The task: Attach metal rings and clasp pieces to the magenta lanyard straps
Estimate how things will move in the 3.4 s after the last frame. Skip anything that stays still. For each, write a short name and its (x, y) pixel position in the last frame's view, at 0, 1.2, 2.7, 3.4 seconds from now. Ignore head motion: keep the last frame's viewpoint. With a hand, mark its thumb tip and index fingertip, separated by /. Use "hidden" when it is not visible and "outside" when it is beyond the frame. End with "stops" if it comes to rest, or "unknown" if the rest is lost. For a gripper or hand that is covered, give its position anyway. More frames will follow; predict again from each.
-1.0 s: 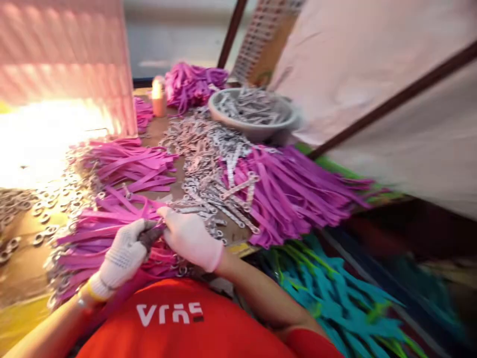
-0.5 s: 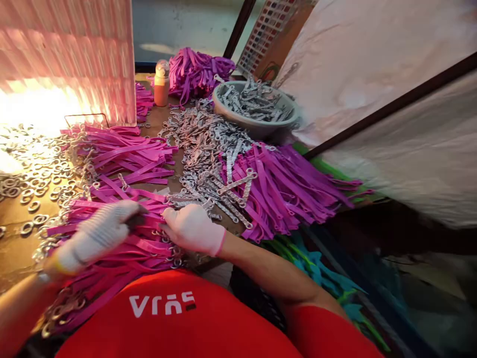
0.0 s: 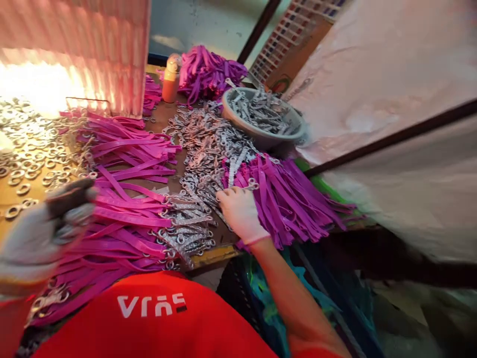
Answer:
handful of metal rings: (71, 225) (119, 239) hidden (122, 225)
silver metal clasp strip: (242, 189) (123, 211) (147, 196) (125, 210)
magenta lanyard strap: hidden hidden (112, 165) (98, 197)
left hand: (80, 203)/(94, 194) (132, 218)/(134, 227) (147, 185)/(152, 189) (134, 218)/(132, 226)
right hand: (221, 202)/(218, 201) (147, 210)/(132, 196) (164, 201)/(156, 191) (141, 208)/(134, 197)

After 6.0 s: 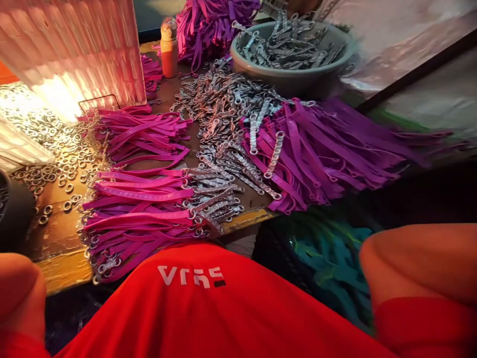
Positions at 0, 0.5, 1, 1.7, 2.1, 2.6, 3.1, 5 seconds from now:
handful of metal rings: hidden hidden (116, 198) (160, 205) (156, 211) (165, 208) (164, 201) hidden
silver metal clasp strip: (253, 134) (253, 134) (253, 134) (251, 143) (178, 188) (178, 195) (177, 192) (171, 191)
magenta lanyard strap: hidden hidden hidden hidden hidden hidden (144, 155) (131, 175)

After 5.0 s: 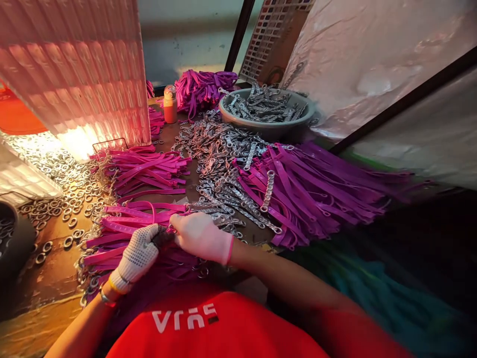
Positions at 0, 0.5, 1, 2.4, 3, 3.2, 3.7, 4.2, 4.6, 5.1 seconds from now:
handful of metal rings: hidden hidden (146, 235) (152, 253) (161, 243) (169, 236) hidden hidden hidden hidden
silver metal clasp strip: (175, 228) (196, 229) (210, 227) hidden hidden hidden hidden hidden hidden hidden
silver metal clasp strip: hidden hidden (231, 178) (161, 221) (169, 232) (181, 223) (210, 196) (185, 199) (168, 219) (162, 223)
magenta lanyard strap: (138, 211) (152, 227) (169, 227) hidden hidden hidden hidden hidden hidden hidden
magenta lanyard strap: hidden hidden (149, 193) (149, 193) (149, 193) (149, 193) (149, 193) (139, 196) (135, 214) (131, 217)
right hand: (176, 234)/(176, 227) (184, 239)/(195, 232) (233, 181)/(230, 178) (166, 223)/(160, 207) (176, 234)/(174, 237) (186, 231)/(187, 235) (214, 203)/(206, 207) (190, 204)/(182, 199) (174, 222)/(170, 219) (172, 223)/(165, 218)

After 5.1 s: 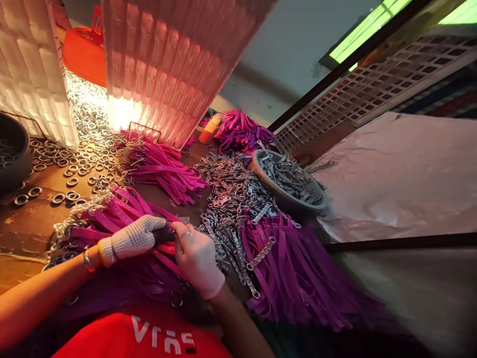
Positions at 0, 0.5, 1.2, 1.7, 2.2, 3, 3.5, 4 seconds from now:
handful of metal rings: hidden hidden hidden (149, 230) (156, 243) hidden hidden hidden
silver metal clasp strip: (173, 229) (176, 228) (175, 239) (214, 252) hidden hidden hidden hidden
silver metal clasp strip: (262, 254) (262, 254) (262, 254) (259, 252) (200, 228) (198, 225) (178, 232) (189, 223)
magenta lanyard strap: (143, 206) (141, 202) (144, 205) (169, 227) hidden hidden hidden hidden
magenta lanyard strap: hidden hidden hidden hidden hidden (170, 176) (163, 168) (166, 166)
right hand: (179, 233)/(173, 224) (174, 236)/(173, 219) (170, 247)/(177, 246) (271, 235)/(279, 233) (206, 229)/(203, 222) (199, 227)/(191, 228) (182, 237)/(179, 222) (194, 231)/(188, 216)

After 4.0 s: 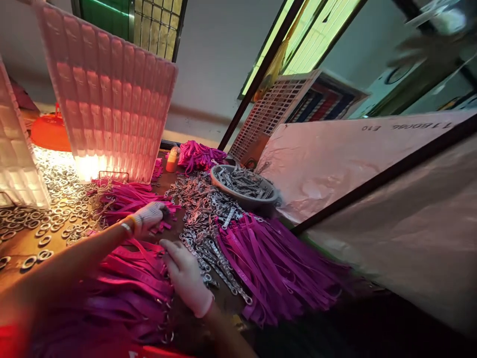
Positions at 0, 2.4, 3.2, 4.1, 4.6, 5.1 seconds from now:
handful of metal rings: hidden (132, 269) (133, 272) (148, 263) hidden hidden
silver metal clasp strip: hidden (233, 222) (144, 259) (157, 261) (176, 239) (178, 240)
magenta lanyard strap: (134, 204) (124, 256) hidden hidden hidden hidden
magenta lanyard strap: hidden hidden hidden hidden (144, 209) (132, 207)
left hand: (171, 212)/(169, 219) (134, 235)/(150, 245) (140, 267)/(142, 267) (157, 258)/(152, 262) (167, 234)/(171, 236) (166, 213)/(165, 212)
right hand: (166, 255)/(159, 243) (235, 207)/(233, 207) (146, 264)/(139, 249) (155, 265)/(163, 275) (176, 240)/(170, 248) (180, 242)/(172, 238)

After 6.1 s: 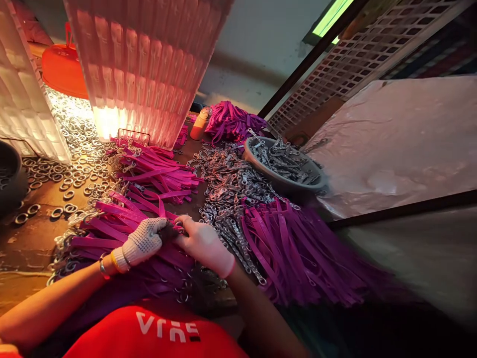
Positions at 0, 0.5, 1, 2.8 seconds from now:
silver metal clasp strip: (180, 228) (193, 228) (211, 235) hidden
magenta lanyard strap: (149, 204) (169, 217) (164, 218) hidden
magenta lanyard strap: hidden hidden (168, 195) (152, 184)
right hand: (174, 234)/(176, 224) (178, 241)/(188, 237) (276, 187)/(275, 188) unknown

